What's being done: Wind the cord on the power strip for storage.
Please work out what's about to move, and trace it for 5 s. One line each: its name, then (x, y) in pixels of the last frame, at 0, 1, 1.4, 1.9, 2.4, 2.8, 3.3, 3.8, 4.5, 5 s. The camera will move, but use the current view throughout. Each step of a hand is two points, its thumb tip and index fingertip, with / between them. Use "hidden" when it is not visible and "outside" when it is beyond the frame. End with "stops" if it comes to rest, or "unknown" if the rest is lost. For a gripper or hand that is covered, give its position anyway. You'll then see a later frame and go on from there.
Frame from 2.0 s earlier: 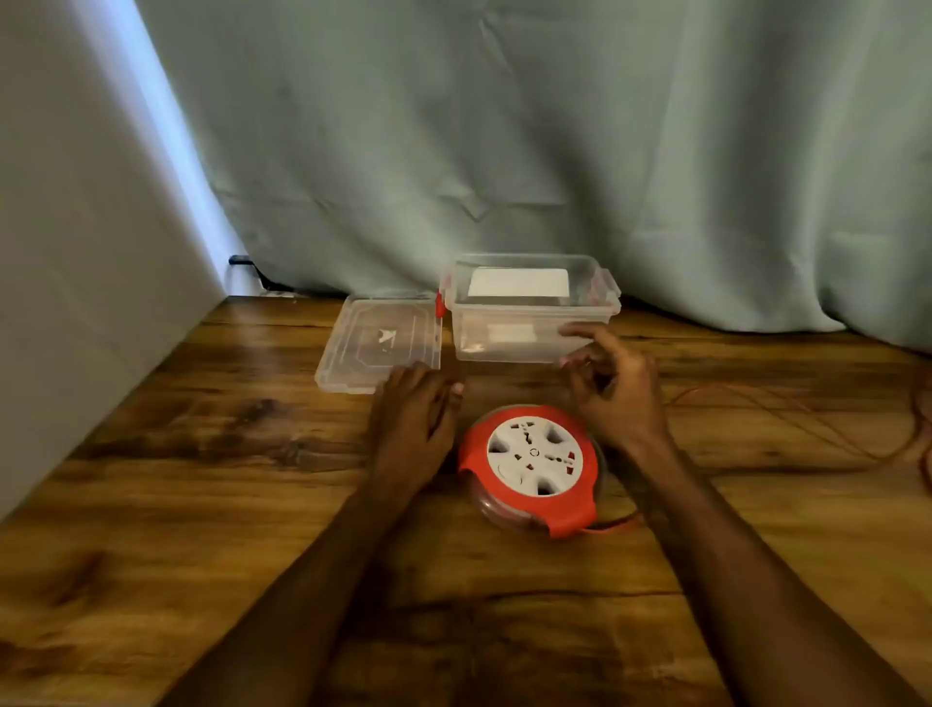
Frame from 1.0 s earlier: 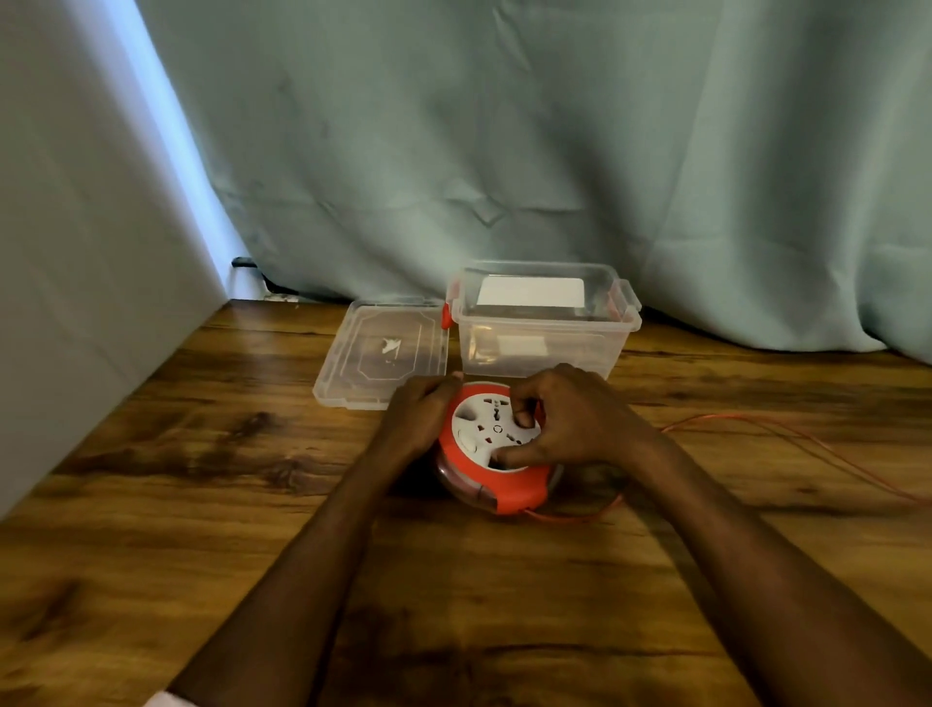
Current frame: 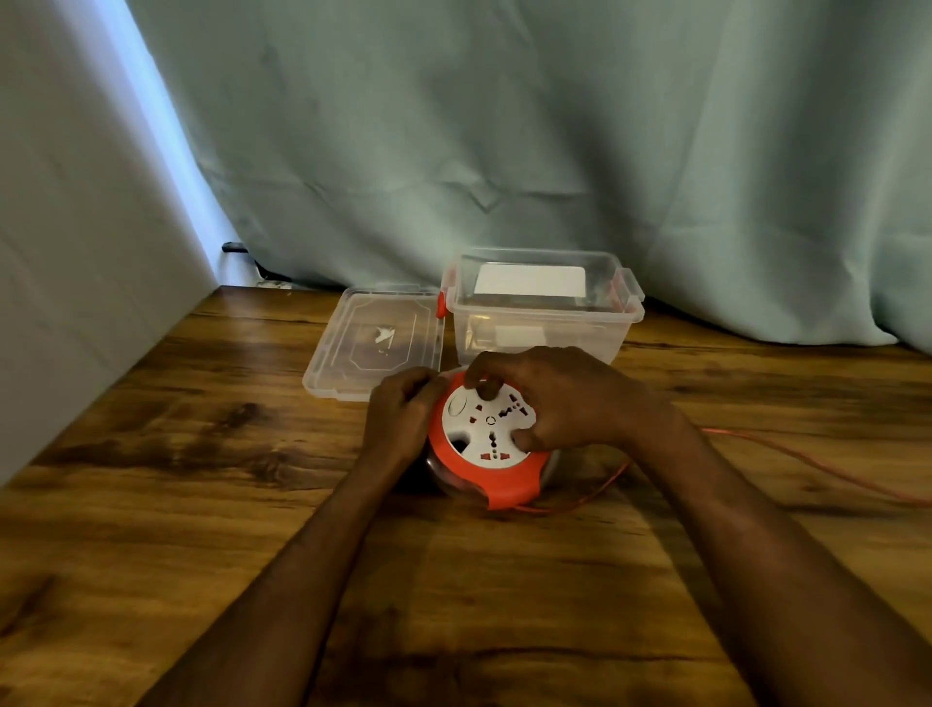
red and white round power strip reel with cord: (492, 436) (497, 441) (490, 429) (494, 424) (500, 428) (497, 414) (503, 420) (497, 416) (505, 420) (496, 418)
left hand: (439, 373)/(453, 385) (444, 373)/(460, 384) (433, 368)/(447, 378) (438, 362)/(450, 367) (444, 363)/(458, 372) (439, 353)/(454, 359) (445, 359)/(464, 372) (448, 358)/(462, 371) (454, 361)/(468, 373) (439, 357)/(459, 369)
right hand: (506, 439)/(470, 377) (515, 438)/(482, 383) (492, 445)/(498, 386) (505, 417)/(482, 383) (515, 429)/(485, 375) (481, 424)/(522, 397) (523, 420)/(488, 374) (511, 433)/(501, 376) (530, 417)/(485, 380) (503, 434)/(503, 374)

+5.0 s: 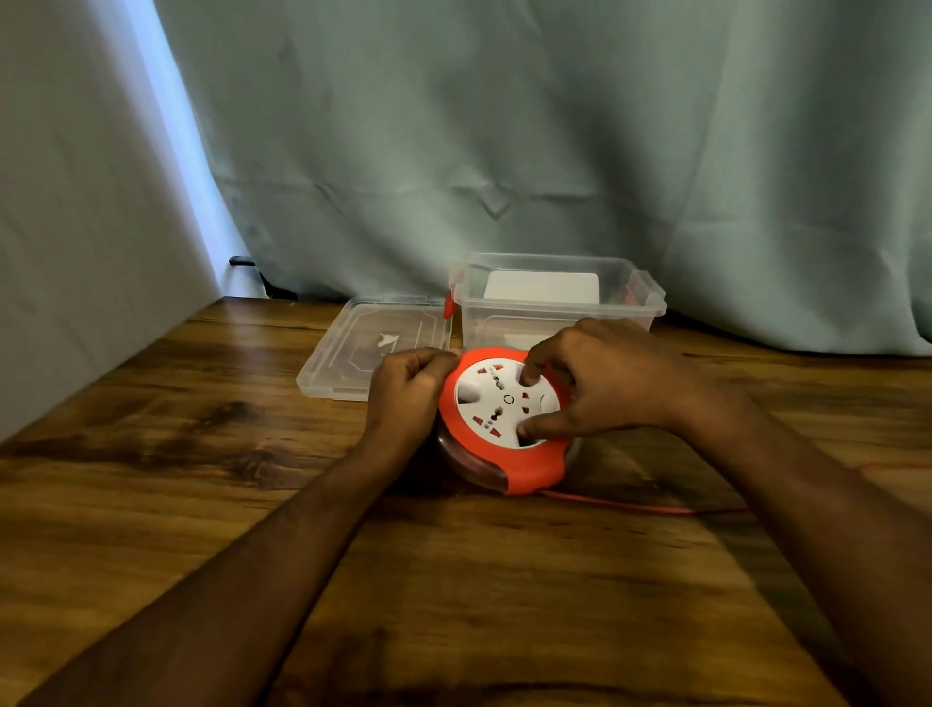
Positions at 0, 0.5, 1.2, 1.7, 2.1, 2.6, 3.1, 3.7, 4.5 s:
red and white round power strip reel with cord: (508, 418) (509, 416) (516, 424) (516, 424) (520, 430) (518, 425) (524, 431) stops
left hand: (446, 349)/(467, 364) (447, 351)/(466, 364) (454, 355)/(475, 372) (454, 354)/(476, 372) (463, 355)/(482, 381) (463, 355)/(480, 369) (469, 359)/(487, 385) (470, 357)/(481, 390) (464, 356)/(478, 386)
right hand: (517, 428)/(516, 368) (489, 418)/(544, 404) (530, 434)/(521, 379) (501, 407)/(536, 403) (550, 419)/(502, 376) (519, 439)/(549, 394) (532, 428)/(528, 398) (539, 440)/(515, 383) (525, 405)/(522, 391)

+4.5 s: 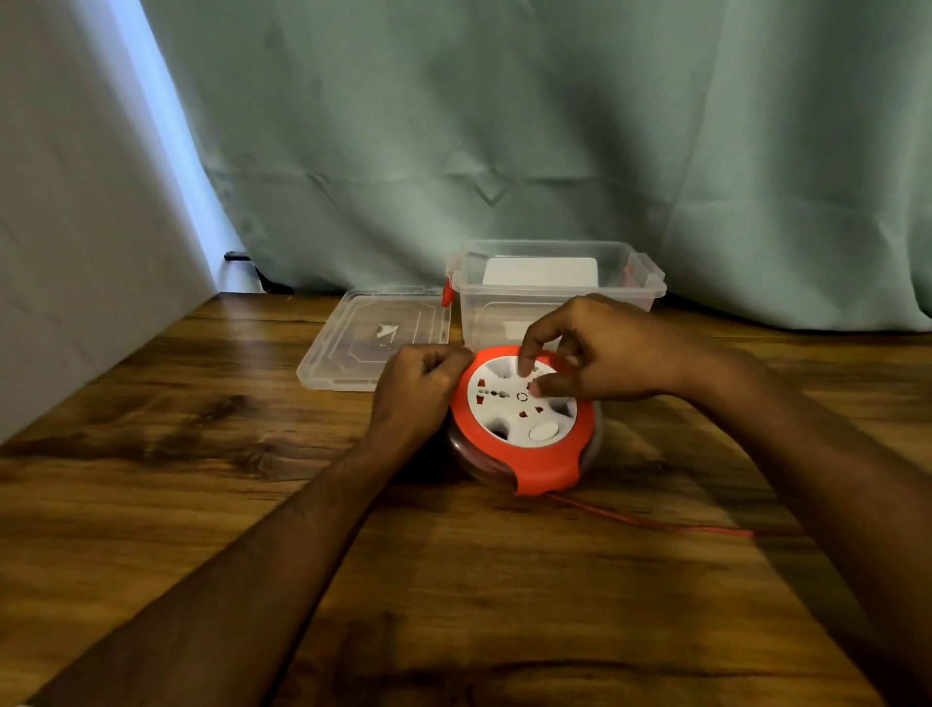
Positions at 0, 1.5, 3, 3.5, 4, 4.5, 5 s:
left hand: (464, 344)/(478, 373) (467, 344)/(484, 374) (478, 352)/(490, 366) (468, 343)/(490, 356) stops
right hand: (526, 389)/(522, 376) (510, 434)/(549, 369) (527, 432)/(527, 372) (516, 421)/(569, 391) (556, 407)/(500, 362) (539, 425)/(520, 368) (538, 393)/(536, 386)

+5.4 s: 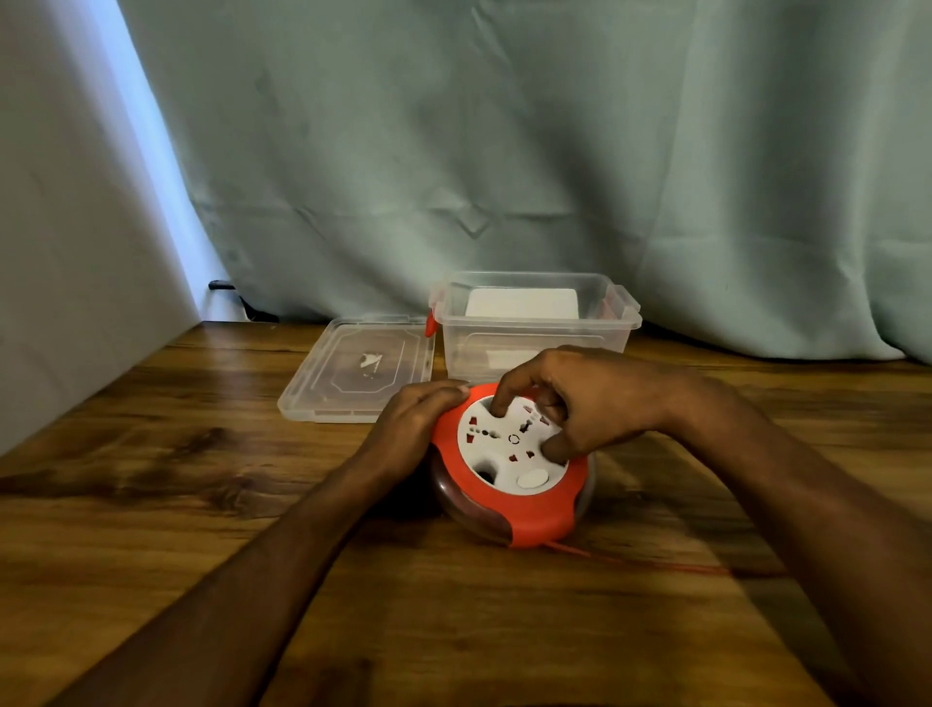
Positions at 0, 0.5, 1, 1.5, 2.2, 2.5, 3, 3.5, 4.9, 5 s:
red and white round power strip reel with cord: (514, 461) (510, 453) (511, 455) (511, 456) (512, 458) (511, 459) (512, 458) (518, 462) (506, 444) (507, 443)
right hand: (541, 451)/(490, 409) (498, 455)/(548, 434) (541, 443)/(487, 407) (521, 466)/(520, 414) (542, 443)/(486, 407) (539, 449)/(487, 407) (540, 451)/(494, 403) (520, 473)/(559, 442) (514, 455)/(512, 395) (512, 457)/(529, 407)

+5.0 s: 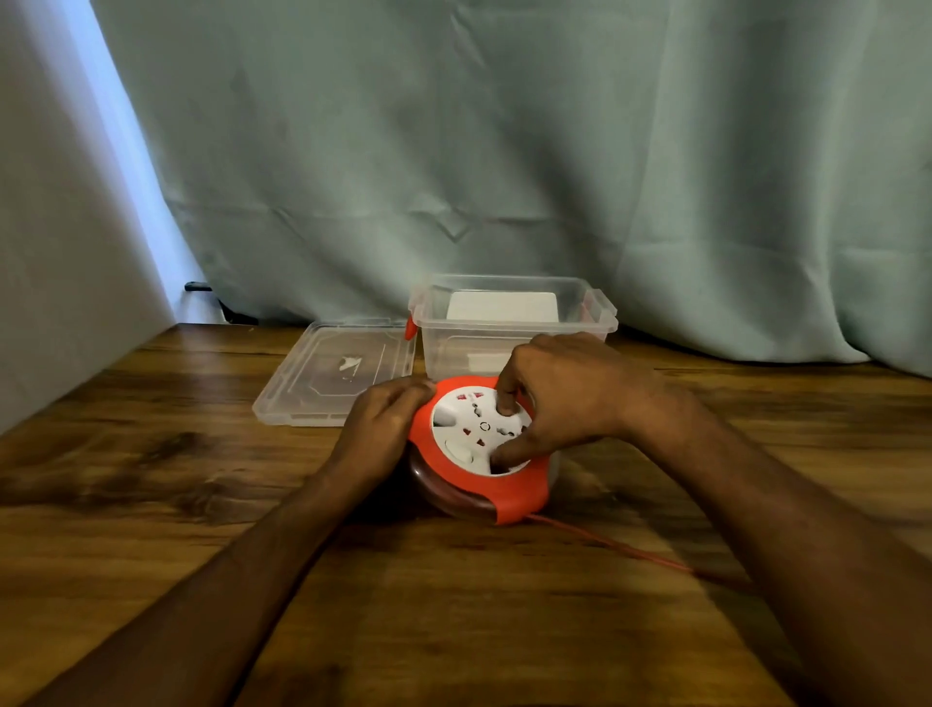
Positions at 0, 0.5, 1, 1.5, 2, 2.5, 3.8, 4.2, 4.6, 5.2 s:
red and white round power strip reel with cord: (484, 446) (493, 455) (494, 461) (494, 457) (494, 464) (491, 465) (491, 467) (491, 467) (494, 469) (480, 457)
left hand: (426, 376)/(452, 385) (433, 384)/(464, 393) (436, 386)/(468, 401) (435, 383)/(464, 393) (436, 388)/(468, 402) (435, 387)/(464, 404) (434, 386)/(462, 397) (434, 386)/(462, 403) (438, 387)/(466, 402) (428, 381)/(452, 405)
right hand: (489, 460)/(506, 410) (522, 436)/(465, 403) (523, 441)/(464, 397) (488, 468)/(534, 435) (522, 432)/(464, 409) (512, 456)/(472, 407) (463, 461)/(510, 437) (521, 455)/(479, 416) (517, 463)/(476, 414) (460, 462)/(503, 440)

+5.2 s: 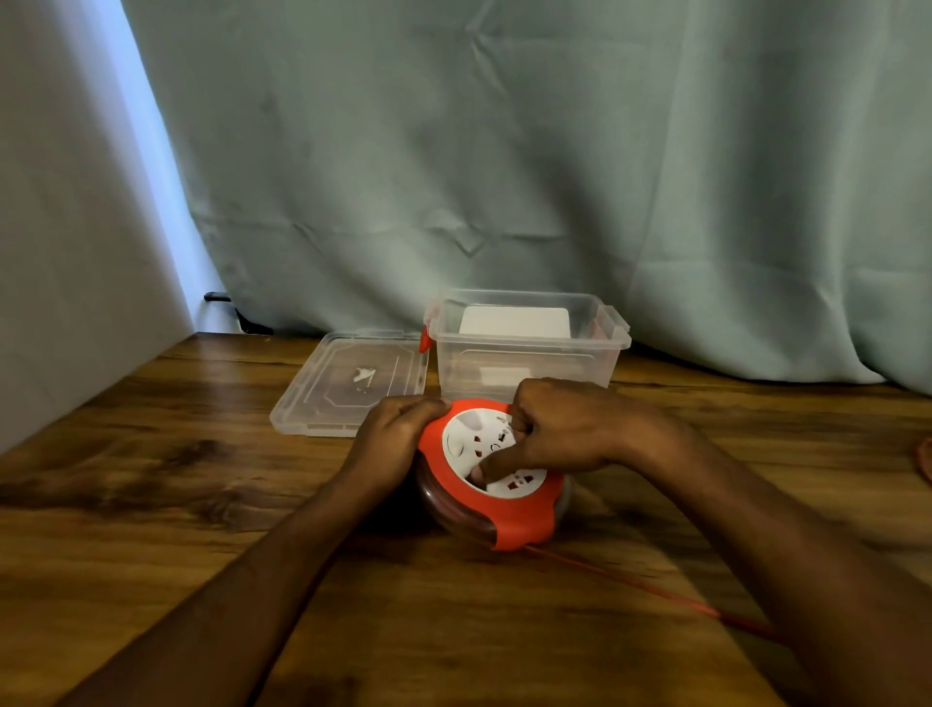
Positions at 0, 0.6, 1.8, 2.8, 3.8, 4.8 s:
right hand: (474, 475)/(517, 455) (525, 458)/(462, 418) (515, 459)/(478, 408) (501, 499)/(500, 439) (455, 465)/(497, 456) (520, 492)/(474, 406)

